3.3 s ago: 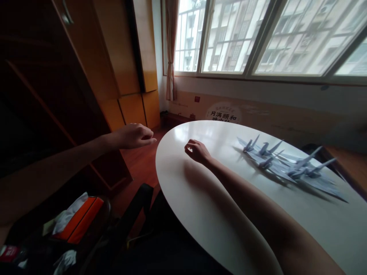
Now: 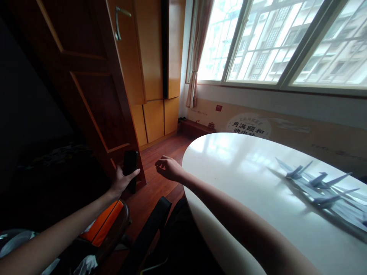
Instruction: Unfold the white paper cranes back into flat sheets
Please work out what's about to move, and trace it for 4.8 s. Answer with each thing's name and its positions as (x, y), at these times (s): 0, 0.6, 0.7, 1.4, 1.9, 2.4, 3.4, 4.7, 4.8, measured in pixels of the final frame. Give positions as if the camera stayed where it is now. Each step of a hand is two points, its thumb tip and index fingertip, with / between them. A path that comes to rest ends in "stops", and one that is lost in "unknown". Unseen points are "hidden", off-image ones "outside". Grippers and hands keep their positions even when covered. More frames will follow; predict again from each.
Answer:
black smartphone: (130, 170) (139, 170) (141, 170) (146, 166) (149, 165) (148, 167) stops
left hand: (138, 169)/(128, 162) (133, 159)/(137, 161) (130, 158)/(136, 160) (135, 153)/(139, 157) (139, 153)/(143, 155) (143, 159)/(143, 157) (145, 156)/(142, 157) stops
right hand: (157, 169)/(157, 168) (130, 185)/(141, 171) (133, 186)/(143, 171) (138, 185)/(147, 167) (141, 182)/(150, 165) (140, 187)/(148, 167) (139, 182)/(145, 169) (142, 177)/(145, 170) (141, 177)/(145, 170)

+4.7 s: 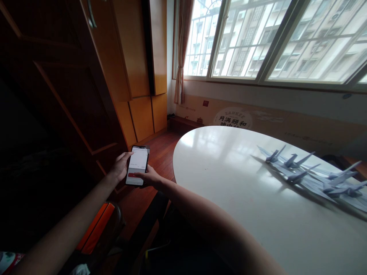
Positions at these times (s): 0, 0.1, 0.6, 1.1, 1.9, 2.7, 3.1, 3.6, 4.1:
left hand: (135, 153)/(133, 154) (135, 153)/(133, 154) (129, 149)/(131, 153) (128, 147)/(129, 152) (131, 150)/(132, 152) stops
right hand: (131, 175)/(135, 168) (131, 176)/(135, 168) (137, 170)/(136, 167) (138, 165)/(137, 166) (130, 177)/(134, 166) (130, 174)/(133, 167) (145, 161)/(135, 166) stops

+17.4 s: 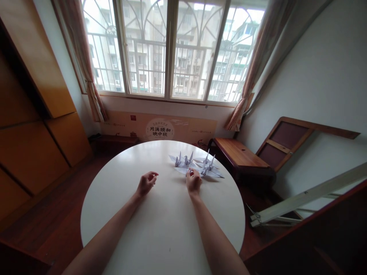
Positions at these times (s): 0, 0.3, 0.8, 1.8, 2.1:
white paper crane: (189, 173) (169, 175) (166, 177) (171, 175) (173, 172)
left hand: (157, 177)/(158, 176) (163, 177)/(165, 175) (165, 179)/(166, 173) (169, 184)/(169, 180) (168, 180)/(171, 177)
right hand: (189, 170)/(189, 169) (178, 173)/(175, 173) (169, 178)/(167, 177) stops

